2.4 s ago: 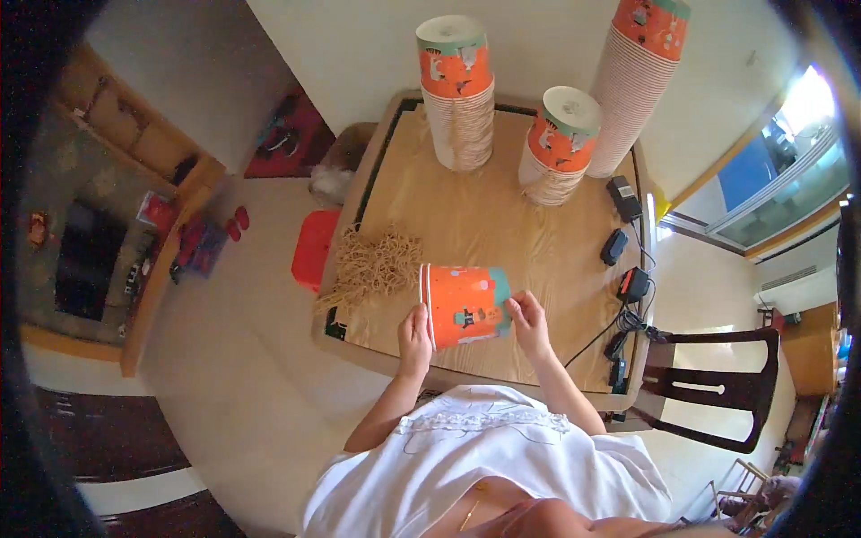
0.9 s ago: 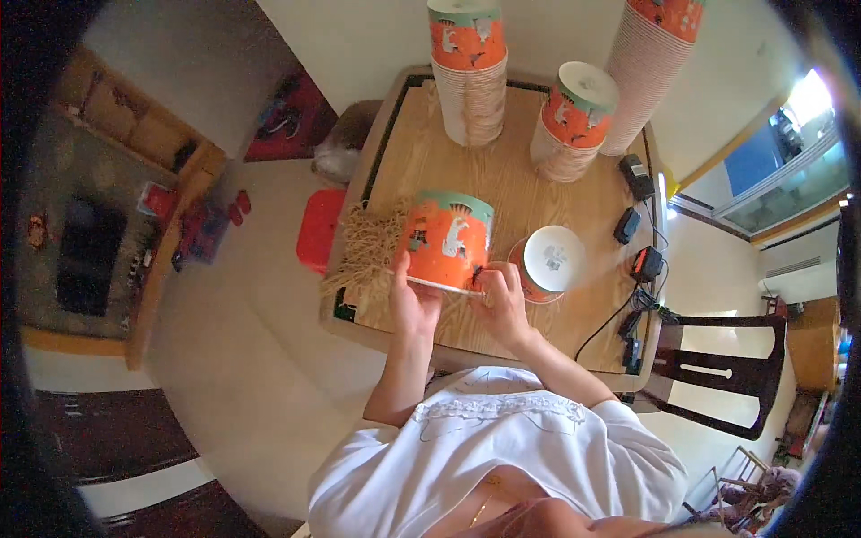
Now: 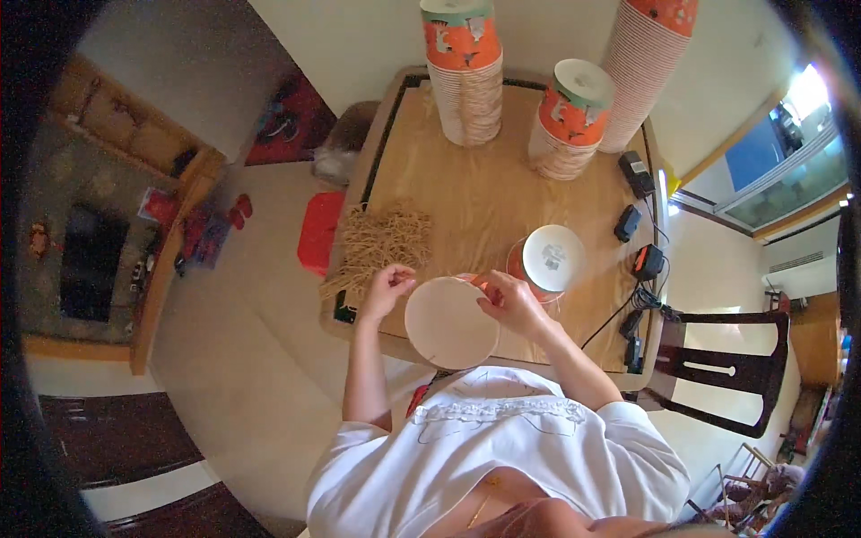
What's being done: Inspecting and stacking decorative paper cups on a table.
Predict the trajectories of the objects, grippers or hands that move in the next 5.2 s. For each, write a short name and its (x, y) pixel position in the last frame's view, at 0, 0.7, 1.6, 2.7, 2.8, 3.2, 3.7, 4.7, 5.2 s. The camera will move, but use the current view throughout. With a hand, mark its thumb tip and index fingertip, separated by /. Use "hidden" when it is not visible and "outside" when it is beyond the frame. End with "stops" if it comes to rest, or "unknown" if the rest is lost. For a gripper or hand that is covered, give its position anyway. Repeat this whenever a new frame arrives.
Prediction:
orange and green paper cup: (453, 320) (439, 259) (450, 215) (462, 257) (466, 259) (470, 254) (468, 258) (459, 294) (469, 302)
left hand: (412, 282)/(412, 275) (465, 309)/(469, 298) (420, 227)/(428, 216) (461, 283)/(463, 274) (466, 289)/(465, 278) (457, 287)/(459, 279) (454, 284)/(453, 271) (433, 276)/(454, 273) (471, 313)/(478, 290)
right hand: (481, 300)/(480, 287) (487, 258)/(497, 242) (462, 277)/(463, 263) (482, 286)/(482, 276) (485, 284)/(485, 274) (485, 289)/(485, 283) (486, 281)/(486, 272) (485, 256)/(488, 247) (483, 293)/(479, 277)

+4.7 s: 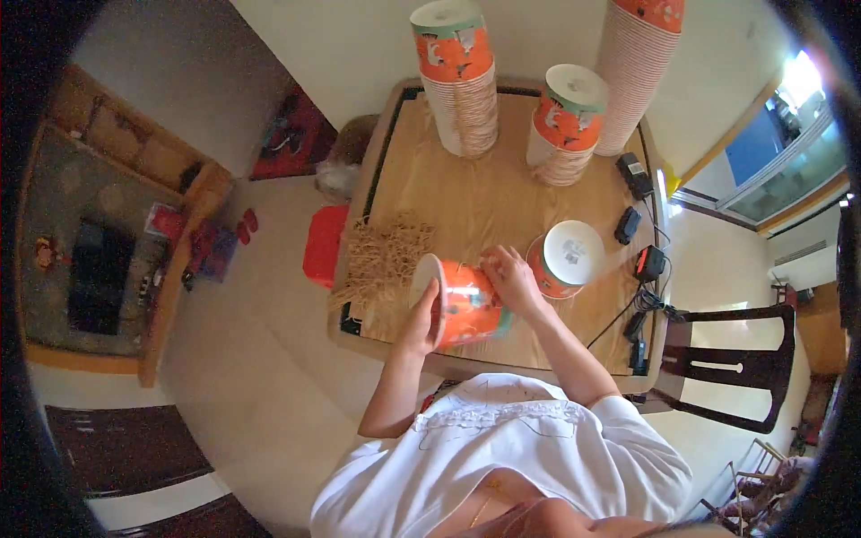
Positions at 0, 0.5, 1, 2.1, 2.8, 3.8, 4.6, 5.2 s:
orange and green paper cup: (461, 303) (472, 310) (484, 299) (451, 248) (458, 198) outside (452, 34) (451, 39)
left hand: (436, 285)/(456, 281) (474, 321)/(480, 298) (466, 318)/(469, 288) (459, 304)/(464, 276) (468, 256)/(472, 233) (469, 100)/(463, 80) (444, 83)/(444, 73) (445, 94)/(444, 84)
right hand: (487, 264)/(489, 255) (485, 301)/(480, 285) (480, 313)/(483, 305) (503, 248)/(511, 217) (504, 213)/(513, 180) outside (500, 10)/(476, 3) (500, 23)/(473, 16)

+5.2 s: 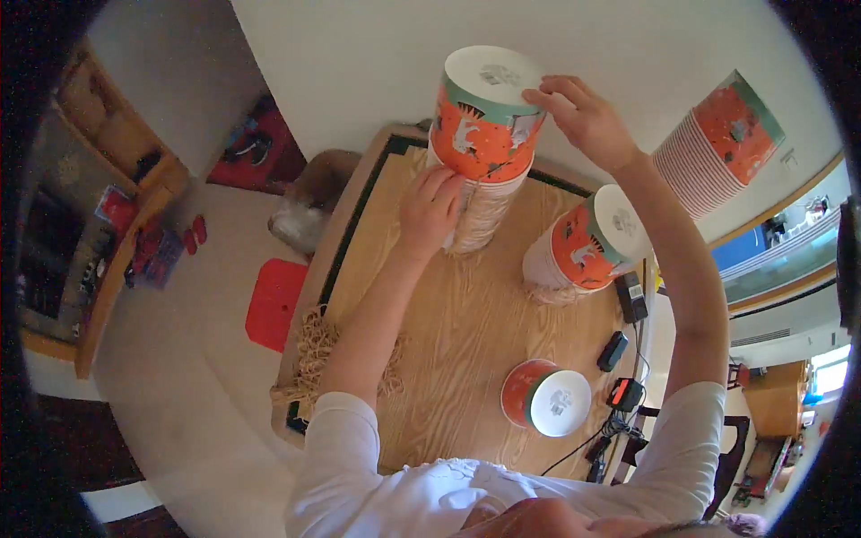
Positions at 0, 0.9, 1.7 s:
orange and green paper cup: (546, 398) (546, 396) (501, 408)
left hand: (455, 190)/(459, 179) (436, 379)/(438, 373) (445, 474)/(446, 467)
right hand: (562, 114)/(533, 95) (543, 432)/(541, 415) (566, 412)/(557, 395)

